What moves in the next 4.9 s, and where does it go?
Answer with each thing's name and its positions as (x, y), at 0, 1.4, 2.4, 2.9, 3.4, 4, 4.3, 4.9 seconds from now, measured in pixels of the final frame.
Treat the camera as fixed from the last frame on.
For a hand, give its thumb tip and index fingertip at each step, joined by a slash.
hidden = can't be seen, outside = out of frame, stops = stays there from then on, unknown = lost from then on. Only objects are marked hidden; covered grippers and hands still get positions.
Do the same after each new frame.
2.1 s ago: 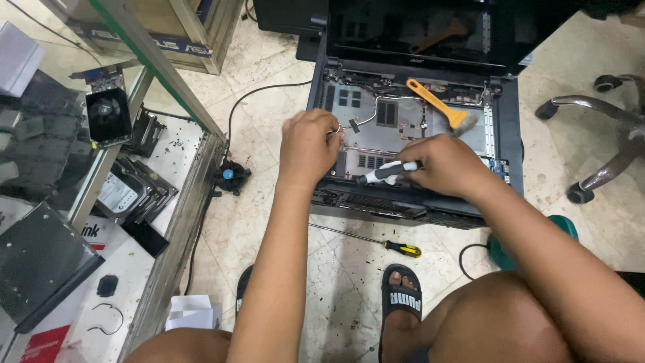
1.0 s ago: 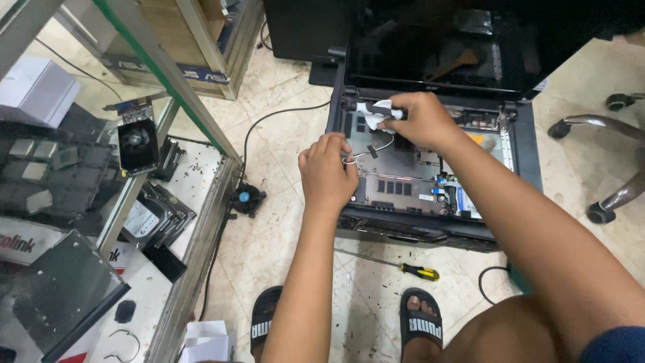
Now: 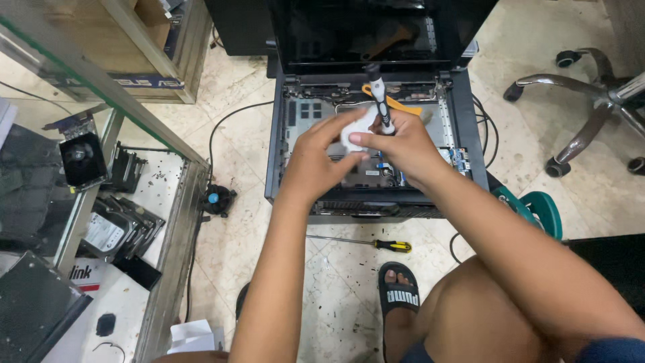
grey and white precision screwdriver: (381, 103) (347, 108) (193, 128) (137, 130) (150, 135) (259, 112) (289, 113) (260, 105)
orange-handled brush: (401, 107) (411, 106) (350, 120) (350, 120) (350, 120) (350, 120) (363, 115) (361, 55)
crumpled white tissue: (356, 134) (307, 120) (313, 144) (230, 82) (218, 107) (204, 134) (198, 146) (198, 146)
left hand: (361, 153)/(368, 107) (352, 144)/(343, 150) (211, 157)/(211, 179) (160, 156)/(132, 188) (167, 164)/(142, 195) (272, 144)/(252, 159) (297, 154)/(280, 155) (284, 152)/(267, 142)
right hand: (345, 138)/(362, 131) (407, 118)/(410, 98) (315, 149)/(301, 141) (209, 36)/(200, 58) (168, 43)/(176, 20) (386, 64)/(378, 72) (359, 129)/(374, 117) (361, 67)/(363, 54)

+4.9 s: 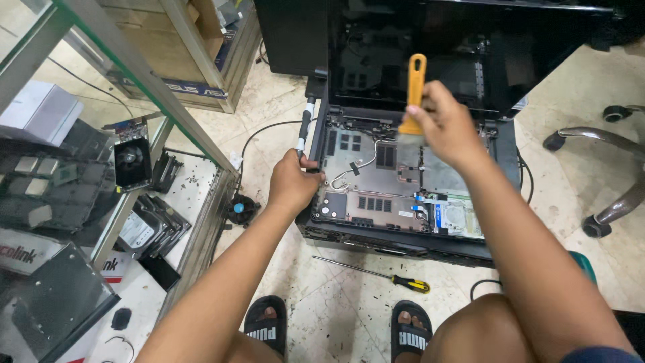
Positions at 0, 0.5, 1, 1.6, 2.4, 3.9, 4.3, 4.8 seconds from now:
black Acer laptop: (408, 151) (408, 151) (413, 153) (415, 153) (418, 200) (427, 204) (433, 207) (474, 220)
grey and white precision screwdriver: (304, 131) (299, 138) (299, 134) (294, 136) (289, 127) (286, 113) (296, 96) (251, 23)
orange-handled brush: (414, 101) (339, 109) (600, 59) (631, 37) (553, 51) (502, 129) (514, 169) (512, 178)
left hand: (320, 178)/(306, 167) (323, 185)/(307, 173) (319, 179)/(307, 172) (320, 181)/(301, 171) (309, 179)/(279, 172) (289, 148)/(297, 154) (299, 123)/(287, 152) (238, 53)/(242, 74)
right hand: (410, 109)/(414, 97) (337, 124)/(337, 116) (549, 69)/(558, 58) (573, 36)/(587, 22) (517, 59)/(530, 68) (488, 145)/(489, 135) (510, 190)/(512, 168) (511, 198)/(510, 177)

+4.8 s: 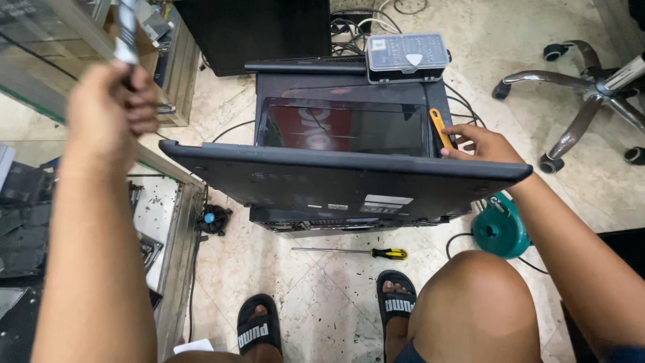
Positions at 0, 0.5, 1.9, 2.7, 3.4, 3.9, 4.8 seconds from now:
black Acer laptop: (345, 176) (345, 176) (345, 176) (332, 152) (331, 152) (345, 146) (337, 153)
grey and white precision screwdriver: (126, 35) (480, 129) (560, 221) (540, 175) (541, 138) (565, 151) (583, 191)
orange-handled brush: (442, 134) (463, 166) stops
left hand: (124, 67)/(133, 88) (400, 180)/(384, 197) (538, 196)/(589, 157) (482, 123)/(487, 103) (476, 118)/(487, 98) (497, 114)/(511, 95) (480, 116)/(491, 99)
right hand: (444, 153)/(443, 134) (516, 187)/(574, 78) (573, 205)/(557, 184) (538, 185)/(533, 140) (574, 177)/(551, 134) (572, 183)/(577, 159) (578, 209)/(557, 191)

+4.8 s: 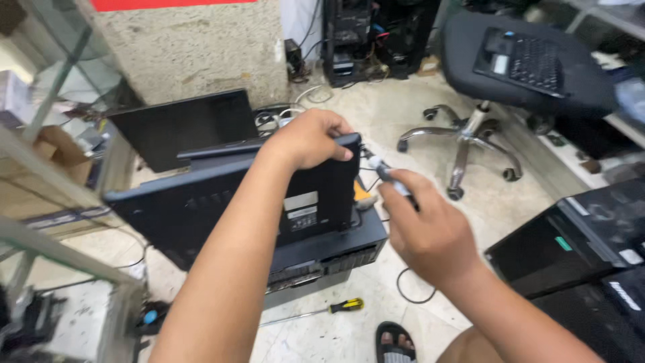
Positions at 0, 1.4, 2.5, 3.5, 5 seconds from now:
black Acer laptop: (252, 202) (247, 210) (254, 204) (267, 209) (242, 208)
grey and white precision screwdriver: (395, 182) (404, 172) (412, 175) (419, 187) (285, 212)
left hand: (349, 156)/(354, 145) (351, 155)/(353, 141) (356, 152)/(355, 139) (270, 184)/(269, 160) (280, 168)/(277, 140)
right hand: (397, 193)/(383, 186) (395, 174)/(439, 194) (394, 183)/(427, 174) (417, 195)/(428, 183) (283, 218)/(292, 204)

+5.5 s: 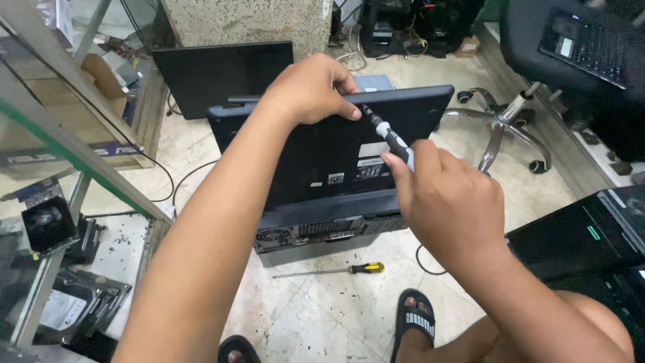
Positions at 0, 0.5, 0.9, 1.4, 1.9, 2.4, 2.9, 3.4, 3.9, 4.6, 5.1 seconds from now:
black Acer laptop: (328, 146) (331, 150) (329, 151) (334, 151) (336, 151) (335, 150) (340, 151) (329, 150) (313, 153) stops
grey and white precision screwdriver: (397, 144) (391, 145) (384, 139) (388, 133) (402, 144) (403, 153) (407, 149) (420, 160) (304, 174) (256, 180) (257, 179)
left hand: (357, 117)/(356, 102) (358, 121)/(357, 107) (359, 119)/(357, 101) (359, 122)/(362, 107) (358, 124)/(359, 109) (359, 123)/(359, 108) (353, 133)/(352, 76) (260, 136)/(244, 113) (255, 134)/(246, 112) stops
right hand: (389, 155)/(425, 174) (412, 177)/(385, 152) (380, 162)/(385, 142) (386, 165)/(389, 128) (393, 161)/(413, 145) (390, 167)/(429, 174) (405, 154)/(412, 144) (420, 171)/(431, 160) (310, 185)/(313, 180) (256, 235)/(262, 213) (265, 193)/(271, 197)

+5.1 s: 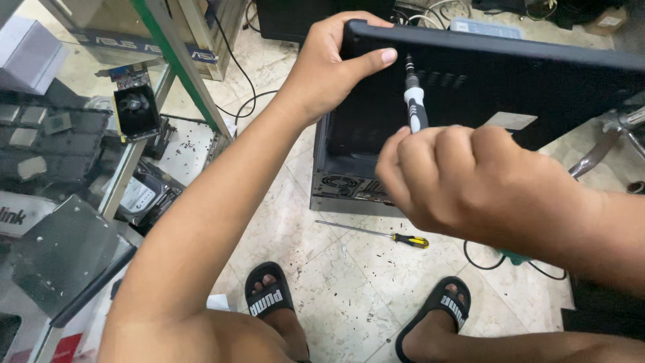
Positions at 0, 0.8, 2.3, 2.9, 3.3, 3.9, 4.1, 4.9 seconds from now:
black Acer laptop: (464, 101) (468, 101) (469, 98) (468, 95) (469, 97) (471, 95) (472, 96) (477, 104)
grey and white precision screwdriver: (416, 113) (416, 129) (414, 116) (416, 95) (412, 122) (413, 112) (417, 119) (428, 115)
right hand: (423, 132)/(423, 139) (411, 168)/(389, 154) (436, 150)/(393, 142) (420, 134)/(380, 126) (402, 165)/(389, 149) (407, 153)/(378, 146) (419, 156)/(364, 147) (425, 155)/(371, 141)

